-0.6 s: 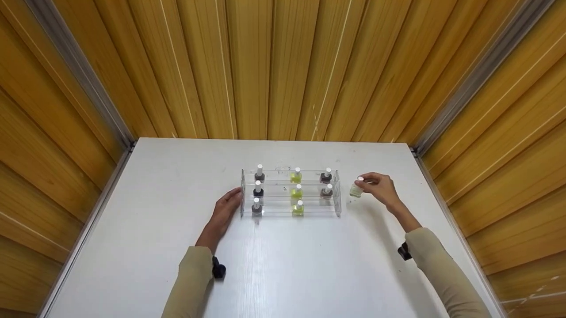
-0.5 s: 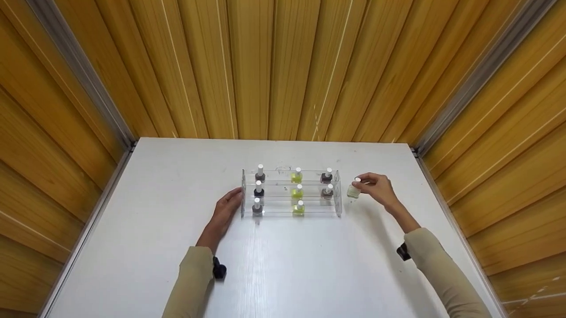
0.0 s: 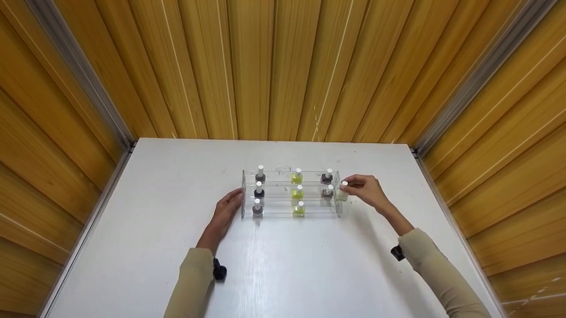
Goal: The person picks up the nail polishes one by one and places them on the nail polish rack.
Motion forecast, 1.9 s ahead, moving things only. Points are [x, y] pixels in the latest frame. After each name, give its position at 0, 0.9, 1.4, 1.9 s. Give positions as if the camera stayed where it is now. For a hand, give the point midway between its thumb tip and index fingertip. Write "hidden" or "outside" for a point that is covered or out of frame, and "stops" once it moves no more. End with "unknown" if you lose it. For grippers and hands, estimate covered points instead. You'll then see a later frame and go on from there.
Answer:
pale green nail polish bottle with white cap: [342, 193] [332, 203] [330, 207] hidden
right hand: [347, 189] [337, 200] [335, 203] unknown

